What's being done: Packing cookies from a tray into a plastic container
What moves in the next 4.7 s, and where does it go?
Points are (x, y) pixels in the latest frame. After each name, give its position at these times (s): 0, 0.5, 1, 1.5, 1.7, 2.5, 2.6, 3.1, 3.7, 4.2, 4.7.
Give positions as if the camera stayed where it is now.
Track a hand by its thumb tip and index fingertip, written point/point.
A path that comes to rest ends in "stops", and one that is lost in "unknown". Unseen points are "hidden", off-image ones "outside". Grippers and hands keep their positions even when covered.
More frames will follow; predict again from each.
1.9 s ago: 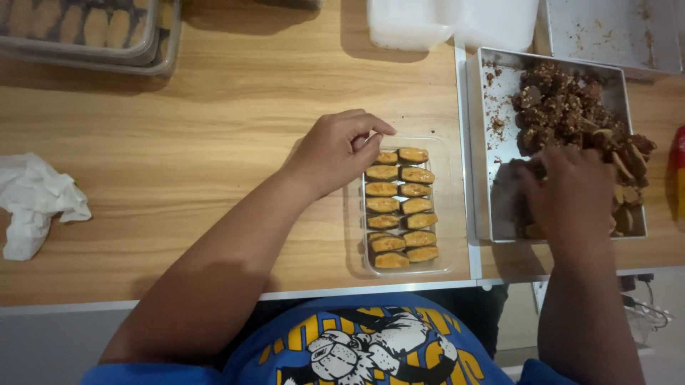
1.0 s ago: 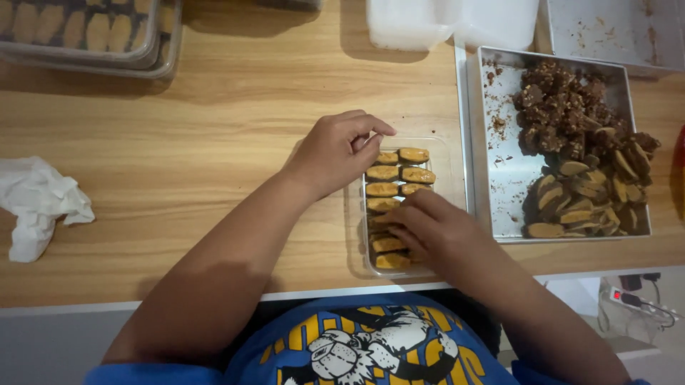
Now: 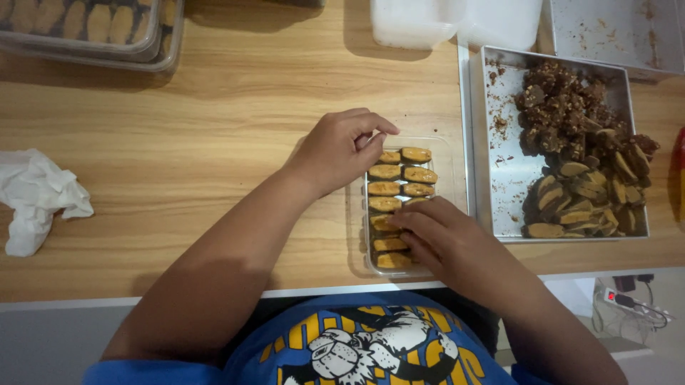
oval chocolate-edged cookie: (384, 222) (385, 222) (390, 205) (390, 205) (390, 205) (390, 205) (390, 205) (390, 205) (390, 205) hidden hidden
oval chocolate-edged cookie: hidden hidden hidden hidden hidden hidden hidden hidden (418, 182) (383, 199) (382, 206)
right hand: (408, 238)/(390, 220) (410, 236)/(398, 222) (411, 240)/(396, 231) (644, 173)/(655, 174) (621, 174)/(640, 175) (626, 134)/(627, 125) (625, 113)/(619, 140) (584, 122)/(580, 120) (432, 201)/(424, 187) (398, 212)/(389, 198) (393, 211)/(381, 192)

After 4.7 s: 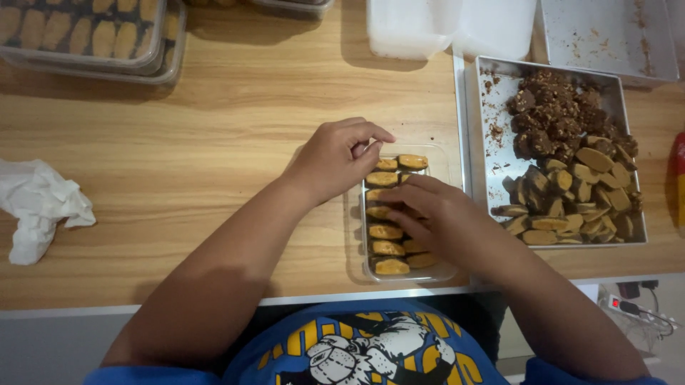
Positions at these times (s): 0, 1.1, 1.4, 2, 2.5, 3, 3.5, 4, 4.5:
oval chocolate-edged cookie: hidden hidden hidden (448, 166) (380, 199) stops
right hand: (392, 217)/(380, 198) (614, 138)/(588, 141) (622, 145)/(611, 136) (466, 177)/(452, 156) (395, 210)/(383, 204) (626, 159)/(626, 144) (597, 171)/(597, 146) (597, 171)/(604, 148) (410, 179)/(403, 172)

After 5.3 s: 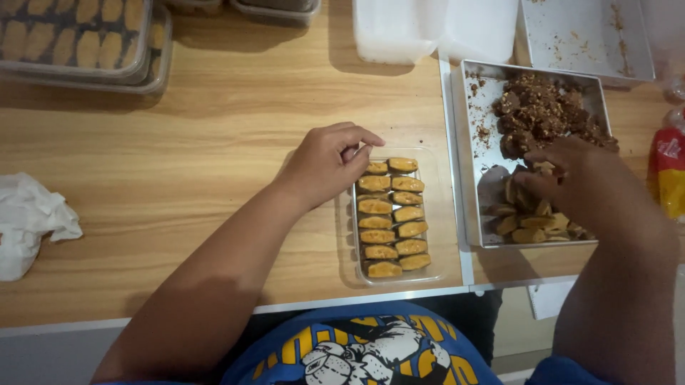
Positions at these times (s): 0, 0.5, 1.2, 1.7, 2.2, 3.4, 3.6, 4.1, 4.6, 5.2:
oval chocolate-edged cookie: hidden (421, 172) (370, 159) stops
left hand: (363, 152)/(380, 150) (365, 157)/(378, 150) (358, 158)/(375, 151) (356, 144)/(376, 138) stops
right hand: (519, 178)/(533, 156) (435, 194)/(437, 171) (435, 162)/(424, 151) (498, 213)/(491, 205) (420, 257)/(415, 251) (519, 195)/(509, 169) (517, 187)/(516, 168) (438, 253)/(427, 240) (412, 265)/(408, 251) (495, 195)/(481, 163)

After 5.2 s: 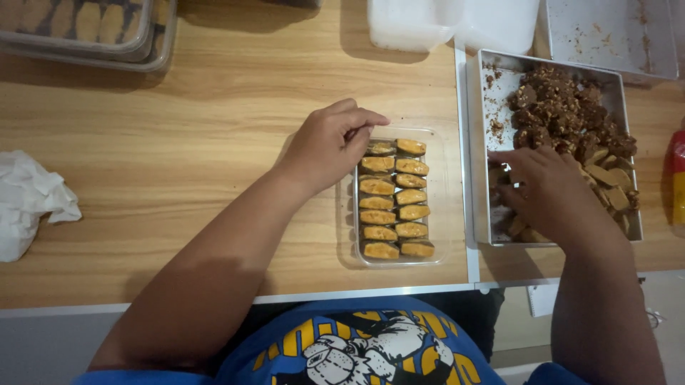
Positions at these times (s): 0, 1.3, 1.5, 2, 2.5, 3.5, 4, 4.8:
oval chocolate-edged cookie: (499, 174) (413, 235) stops
oval chocolate-edged cookie: hidden (521, 176) (521, 177) (417, 211) stops
oval chocolate-edged cookie: hidden hidden hidden hidden hidden (413, 181) (413, 190) (415, 195)
right hand: (506, 191)/(493, 157) (531, 179)/(526, 166) (529, 178)/(520, 167) (424, 219)/(429, 207) (491, 206)/(474, 187) (425, 203)/(410, 186) (418, 202)/(403, 187) (507, 214)/(501, 222)

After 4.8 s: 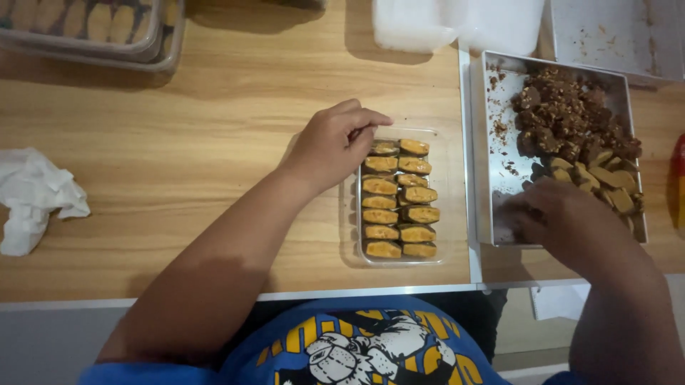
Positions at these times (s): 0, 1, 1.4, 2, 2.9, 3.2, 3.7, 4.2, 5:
oval chocolate-edged cookie: hidden hidden hidden hidden hidden hidden (521, 164) (418, 164) (424, 154)
right hand: (511, 215)/(506, 223) (426, 203)/(422, 189) (426, 208)/(419, 196) (426, 181)/(419, 165) (540, 175)/(534, 153) (540, 191)/(550, 178) (528, 173)/(525, 152) (430, 164)/(436, 156) (466, 166)/(455, 155)

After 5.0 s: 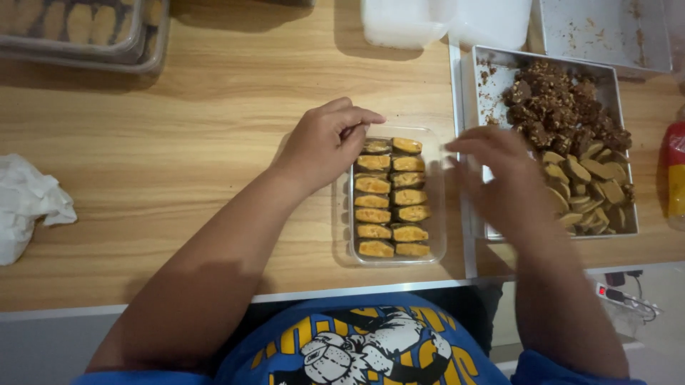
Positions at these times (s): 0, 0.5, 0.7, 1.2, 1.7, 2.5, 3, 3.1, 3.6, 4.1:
clear plastic lid: hidden hidden hidden hidden hidden hidden outside outside outside (441, 56)
oval chocolate-edged cookie: hidden hidden (507, 150) (416, 144) (418, 126) stops
left hand: (361, 132)/(380, 126) (361, 127)/(384, 124) (360, 126)/(384, 121) (363, 130)/(381, 124) (362, 131)/(382, 122) (350, 110)/(364, 103) (354, 104)/(356, 88) stops
right hand: (458, 162)/(448, 151) (519, 193)/(520, 178) (505, 168)/(507, 141) (428, 150)/(435, 138) (478, 135)/(468, 117) (543, 195)/(560, 224) (492, 25)/(494, 18) (489, 25)/(489, 13) (482, 25)/(486, 20) (488, 66)/(492, 60)

